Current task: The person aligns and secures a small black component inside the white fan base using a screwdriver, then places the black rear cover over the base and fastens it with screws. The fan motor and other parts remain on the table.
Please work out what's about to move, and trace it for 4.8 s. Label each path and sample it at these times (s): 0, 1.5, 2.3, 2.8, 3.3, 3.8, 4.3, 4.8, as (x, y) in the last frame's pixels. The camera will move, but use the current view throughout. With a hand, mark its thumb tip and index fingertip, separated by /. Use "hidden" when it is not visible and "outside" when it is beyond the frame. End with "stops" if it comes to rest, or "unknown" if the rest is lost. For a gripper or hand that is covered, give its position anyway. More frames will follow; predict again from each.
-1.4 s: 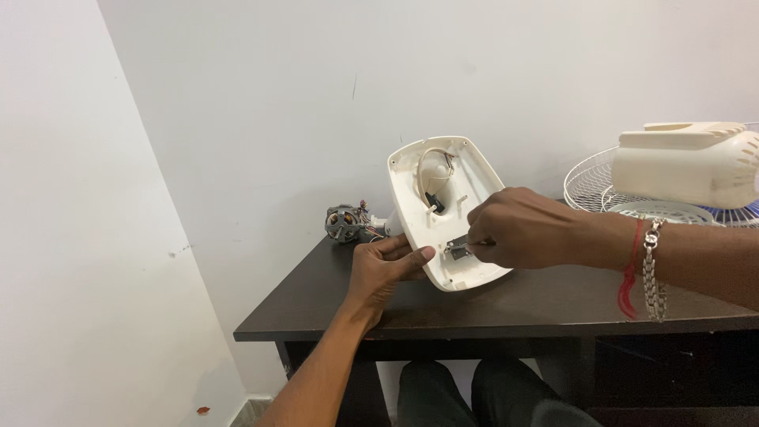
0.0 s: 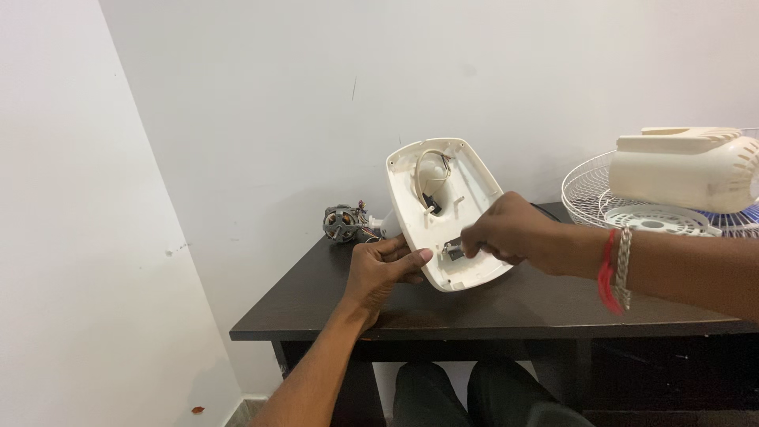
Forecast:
small blue screwdriver: (457, 247) (494, 238) (490, 236) (489, 234) (487, 234) (490, 233) (493, 237) (485, 235)
left hand: (429, 255)/(427, 243) (395, 247)/(402, 239) (395, 247)/(394, 229) (396, 249)/(393, 232) (393, 251)/(399, 236) stops
right hand: (464, 248)/(474, 252) (499, 245)/(501, 240) (499, 238)/(503, 236) (498, 236)/(504, 238) (499, 235)/(505, 235) (495, 224)/(498, 234) (496, 243)/(502, 239) (487, 241)/(502, 247)

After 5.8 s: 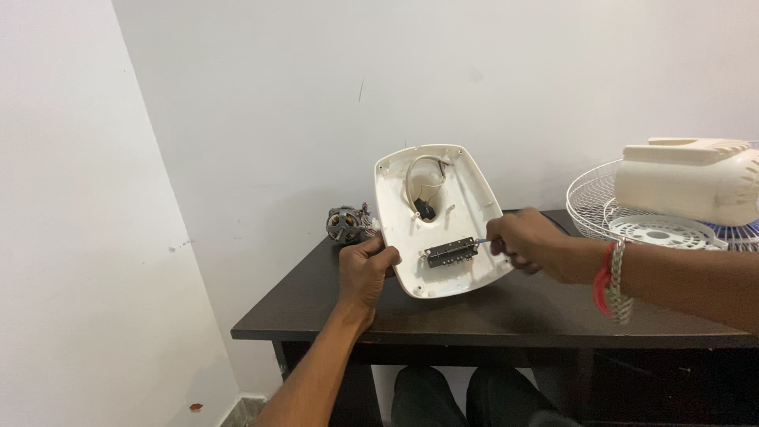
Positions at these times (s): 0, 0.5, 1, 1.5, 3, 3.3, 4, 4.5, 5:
right hand: (494, 240)/(497, 252) (496, 249)/(507, 243) (508, 254)/(520, 245) (493, 240)/(513, 249) (494, 246)/(503, 246) (494, 238)/(498, 241) (484, 246)/(502, 262) (496, 237)/(501, 252) (500, 252)/(505, 251)

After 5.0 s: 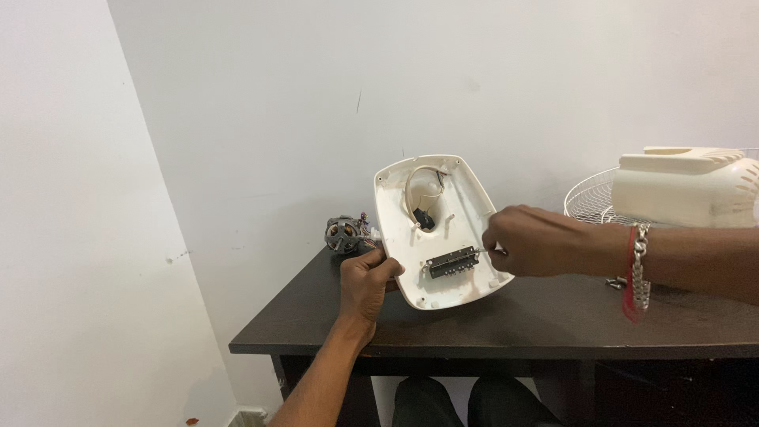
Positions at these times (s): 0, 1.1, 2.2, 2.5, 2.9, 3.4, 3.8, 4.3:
small blue screwdriver: (491, 250) (482, 250) (436, 262) (435, 262) hidden hidden hidden hidden
right hand: (497, 261)/(501, 260) (490, 255)/(503, 267) (457, 285)/(443, 265) (452, 288)/(442, 267) (448, 279)/(446, 266) (437, 269)/(447, 283) (449, 272)/(465, 276) (446, 275)/(469, 274)

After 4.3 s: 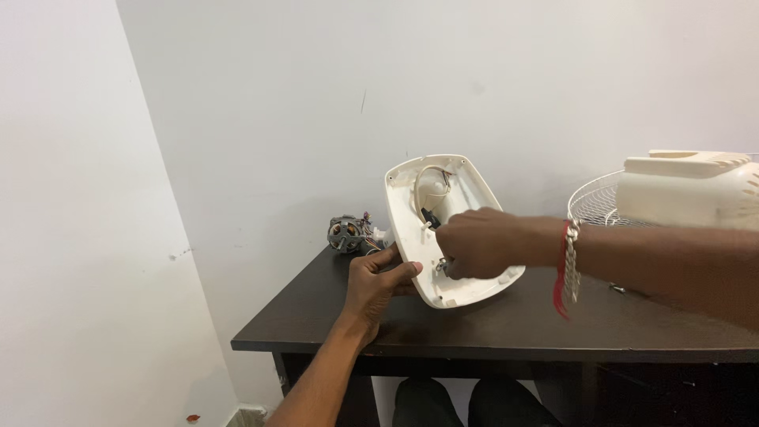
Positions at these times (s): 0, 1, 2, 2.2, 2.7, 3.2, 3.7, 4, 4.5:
small blue screwdriver: hidden (452, 263) (573, 273) stops
black vented cover plate: (539, 241) (539, 241) (539, 241) (539, 241) (523, 242) (518, 197) (513, 126) (541, 108) (518, 135)
left hand: (419, 268)/(420, 250) (417, 268)/(418, 251) (404, 263)/(410, 253) (403, 262)/(410, 249) (394, 250)/(393, 235) (390, 245)/(393, 235) (379, 244)/(375, 232) (386, 245)/(380, 232) (394, 248)/(395, 240)
right hand: (451, 275)/(474, 275) (451, 260)/(451, 272) (546, 252)/(549, 252) (523, 234)/(520, 226) (518, 254)/(525, 254) (525, 171)/(523, 168) (559, 128)/(567, 117) (593, 134)/(600, 132) (563, 184)/(552, 190)

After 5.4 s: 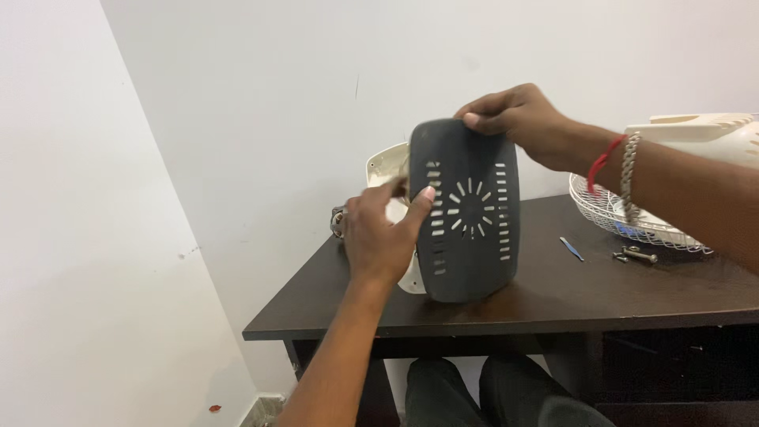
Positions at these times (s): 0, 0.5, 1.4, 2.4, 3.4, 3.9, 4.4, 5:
white fan base: (434, 218) (434, 218) (442, 215) (453, 210) (457, 209) stops
black vented cover plate: (465, 210) (430, 198) (442, 214) (455, 221) (457, 213) (455, 205) (456, 206) (450, 186)
left hand: (430, 199)/(405, 189) (376, 181)/(366, 178) (398, 198)/(367, 191) (424, 224)/(402, 211) (418, 210)/(387, 185) (412, 210)/(381, 192) (417, 216)/(396, 199) (408, 198)/(375, 181)
right hand: (471, 118)/(460, 118) (473, 171)/(482, 169) (486, 190)/(497, 186) (495, 167)/(498, 185) (495, 188)/(513, 167) (492, 175)/(503, 145) (495, 186)/(502, 165) (505, 155)/(514, 142)

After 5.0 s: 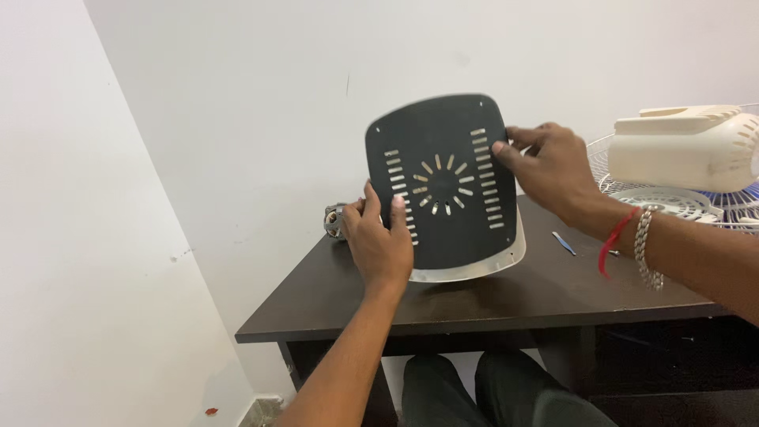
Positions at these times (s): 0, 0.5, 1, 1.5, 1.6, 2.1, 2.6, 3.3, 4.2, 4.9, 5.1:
black vented cover plate: (442, 183) (450, 202) (464, 202) (447, 167) (447, 179) (452, 199) (452, 203) stops
left hand: (401, 196)/(367, 180) (412, 138)/(418, 134) (452, 138)/(432, 106) (398, 202)/(381, 188) (396, 212)/(387, 195) (396, 225)/(381, 216) (398, 232)/(387, 228) (403, 231)/(388, 230) (400, 228)/(392, 239) (413, 238)/(411, 250) (419, 249)/(416, 249)
right hand: (496, 151)/(505, 138) (496, 88)/(495, 71) (485, 139)/(478, 120) (517, 162)/(508, 168) (514, 181)/(506, 188) (514, 203)/(520, 195) (510, 208)/(519, 202) (515, 203)/(523, 201) (511, 200)/(521, 211) (489, 217)/(494, 212) (487, 249)/(495, 211)

